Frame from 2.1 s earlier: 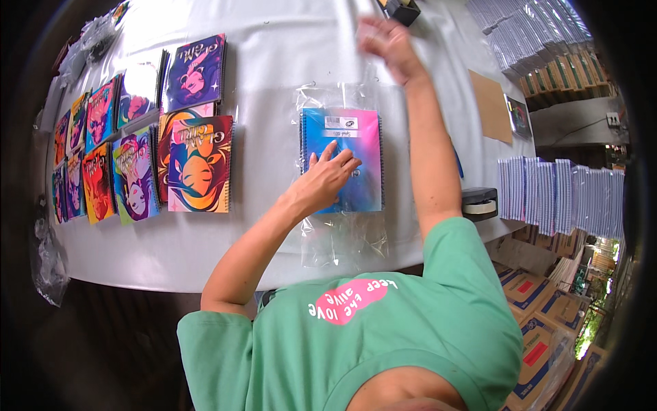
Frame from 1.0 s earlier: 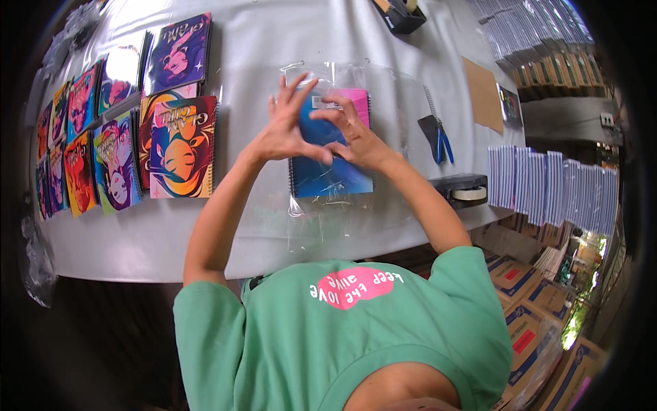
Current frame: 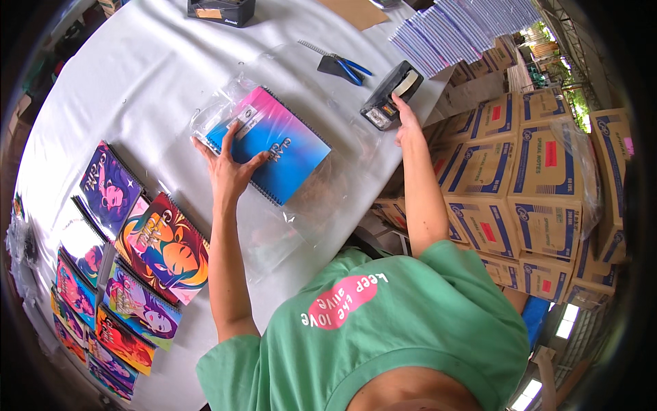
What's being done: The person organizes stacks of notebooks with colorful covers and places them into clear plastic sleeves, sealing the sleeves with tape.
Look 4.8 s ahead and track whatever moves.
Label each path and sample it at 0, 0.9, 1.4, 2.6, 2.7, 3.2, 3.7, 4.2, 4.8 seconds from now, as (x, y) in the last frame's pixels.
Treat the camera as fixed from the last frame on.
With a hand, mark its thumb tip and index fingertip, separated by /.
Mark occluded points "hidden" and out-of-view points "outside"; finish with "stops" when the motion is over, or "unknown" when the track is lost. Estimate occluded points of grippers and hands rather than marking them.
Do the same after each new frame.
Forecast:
stack of spiral notebooks in clear plastic sleeve: (267, 145) (267, 147) (269, 147) (306, 177) (306, 177) (306, 177) (292, 168) (288, 168) (298, 158)
left hand: (267, 156)/(235, 124) (267, 155)/(235, 124) (267, 156)/(225, 126) (343, 298)/(223, 291) (339, 322)/(198, 324) (278, 239)/(241, 253) (294, 232)/(300, 173) (279, 223)/(297, 192) (308, 236)/(306, 169)
right hand: (393, 93)/(386, 102) (337, 128)/(328, 118) (269, 144)/(265, 81) (355, 164)/(355, 132) (361, 158)/(360, 121) (348, 165)/(342, 104) (333, 191)/(300, 166) (337, 179)/(306, 164) (318, 137)/(276, 130)

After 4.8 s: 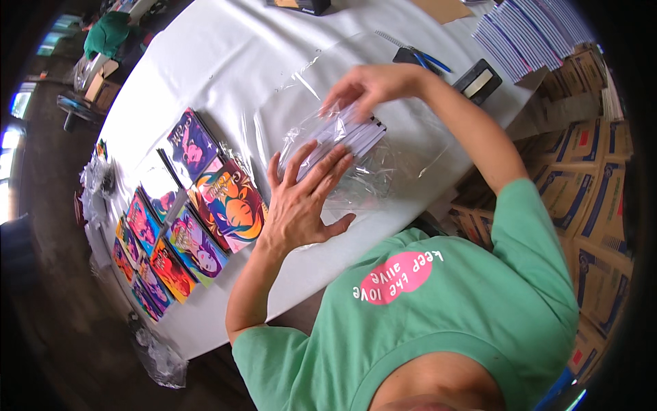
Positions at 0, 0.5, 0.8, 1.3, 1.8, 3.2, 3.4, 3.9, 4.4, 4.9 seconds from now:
left hand: (344, 219)/(349, 156) (343, 213)/(343, 148) (337, 207)/(341, 149) (340, 209)/(358, 157) (331, 203)/(357, 157) (308, 146)/(295, 138) (297, 137)/(257, 118) (305, 152)/(297, 145) (319, 181)/(334, 165) (326, 180)/(345, 168)
right hand: (363, 128)/(328, 118) (456, 46)/(460, 50) (465, 93)/(465, 100) (449, 115)/(448, 113) (351, 131)/(310, 73) (325, 121)/(320, 84) (322, 124)/(323, 71) (332, 137)/(328, 123) (434, 103)/(429, 94) (467, 88)/(458, 92)

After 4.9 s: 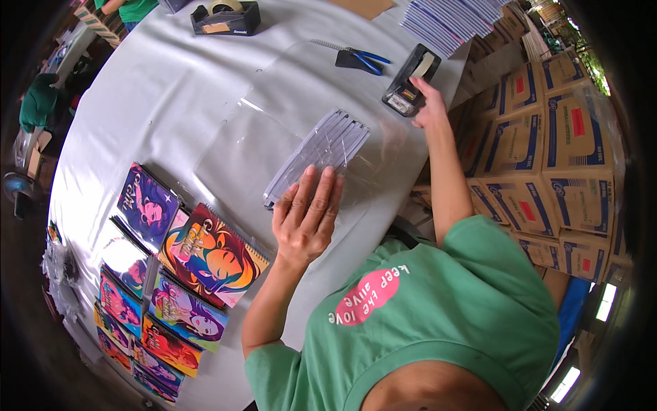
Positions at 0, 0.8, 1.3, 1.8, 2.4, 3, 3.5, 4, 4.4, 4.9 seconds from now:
stack of spiral notebooks in clear plastic sleeve: (317, 161) (316, 160) (326, 157) (323, 148) (335, 182) (335, 182) (328, 182) (332, 175) (318, 181) (331, 169)
left hand: (318, 196)/(336, 178) (327, 191)/(322, 192) (332, 208)/(328, 156) (349, 209)/(251, 155) (360, 200)/(355, 192) (332, 240)/(285, 239) (351, 229)/(340, 208) (375, 182)/(361, 215) (331, 243)/(313, 200) (334, 247)/(339, 175)
right hand: (413, 74)/(404, 80) (375, 175)/(369, 197) (329, 180)/(335, 192) (354, 162)/(317, 162) (398, 175)/(392, 159) (387, 166)/(367, 114) (370, 187)/(339, 194) (366, 194)/(338, 194) (365, 195)/(338, 198) (310, 147)/(294, 147)

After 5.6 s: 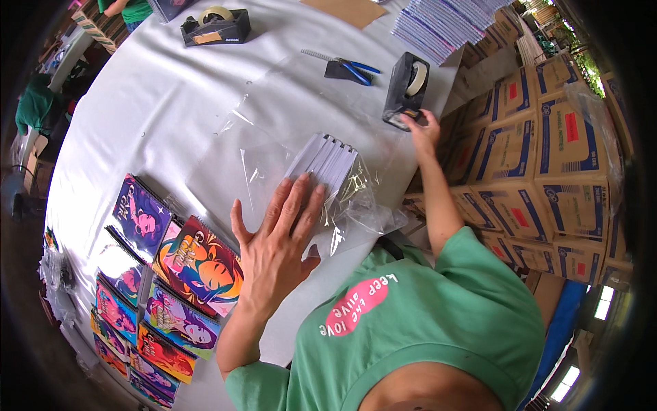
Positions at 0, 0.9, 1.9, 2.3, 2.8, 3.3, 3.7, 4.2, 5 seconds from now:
stack of spiral notebooks in clear plastic sleeve: (316, 177) (313, 185) (340, 190) (309, 186) (311, 198) (305, 202) (310, 188) (309, 187) (315, 187)
left hand: (309, 261)/(322, 191) (309, 263)/(332, 197) (345, 203)/(285, 203) (293, 196)/(273, 195) (275, 182)/(263, 176) (292, 208)/(278, 190) (310, 223)/(324, 210) (312, 223)/(326, 207) (317, 219)/(316, 217)
right hand: (397, 115)/(413, 109) (392, 126)/(379, 107) (342, 183)/(328, 153) (323, 201)/(291, 137) (298, 183)/(291, 171) (302, 178)/(296, 179) (405, 122)/(400, 113) (423, 103)/(411, 106) (432, 214)/(423, 234)

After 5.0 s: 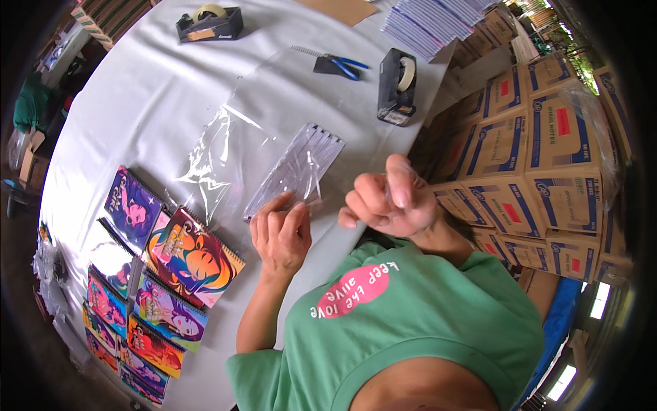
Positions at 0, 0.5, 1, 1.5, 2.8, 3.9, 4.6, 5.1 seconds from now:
stack of spiral notebooks in clear plastic sleeve: (296, 173) (294, 174) (299, 171) (305, 171) (292, 174) (292, 173) (388, 37) outside
strip of clear tape: (398, 185) (463, 391) (499, 402) (495, 388) (318, 210) hidden hidden hidden
left hand: (300, 207)/(297, 202) (298, 207)/(292, 203) (298, 204)/(293, 199) (298, 204)/(294, 200) (310, 216)/(317, 193) (263, 252)/(197, 239) (294, 221)/(251, 229) (282, 229)/(241, 202)
right hand: (406, 193)/(398, 212) outside/(473, 403) outside/(493, 400) (475, 379)/(501, 362) (317, 206)/(314, 222) (314, 193)/(283, 135) (389, 71)/(371, 13) outside

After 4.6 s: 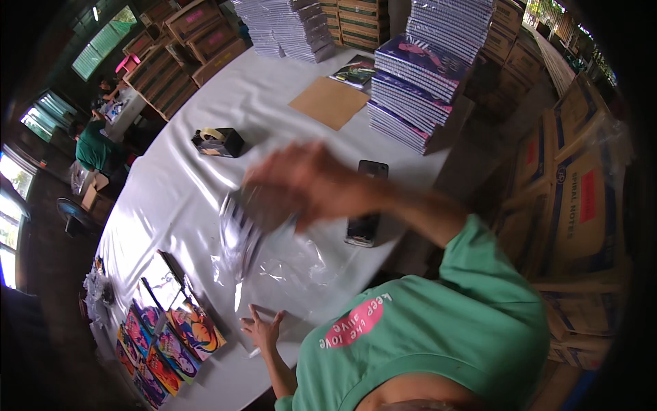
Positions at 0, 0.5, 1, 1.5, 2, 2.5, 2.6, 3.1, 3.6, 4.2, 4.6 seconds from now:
stack of spiral notebooks in clear plastic sleeve: (249, 224) (429, 61) hidden hidden hidden hidden hidden hidden hidden hidden hidden
black tape dispenser: (366, 203) (366, 203) (366, 203) (370, 200) (359, 213) stops
Glam Girl notebook with orange face on maroon cover: (197, 329) (197, 329) (197, 329) (197, 329) (197, 329) (197, 329) (197, 329) (197, 329) (200, 319) outside outside
green and purple Glam Girl notebook: (177, 354) (177, 354) (177, 354) (177, 354) (177, 354) (177, 354) (177, 354) (177, 354) (177, 354) (175, 349) outside
left hand: (278, 316)/(246, 313) (269, 319)/(241, 292) (266, 313)/(257, 282) (286, 303)/(271, 277) (268, 333)/(257, 313) (259, 360)/(249, 346) (269, 369)/(263, 355) outside outside outside/(188, 408) outside/(186, 409)
right hand: (298, 227)/(252, 187) (453, 62)/(449, 48) (452, 152)/(458, 132) (371, 230)/(380, 217) (355, 239)/(368, 220) (368, 347)/(369, 341) (366, 366)/(367, 363) (348, 362)/(345, 358) (229, 327)/(211, 315) (201, 360)/(184, 355) outside

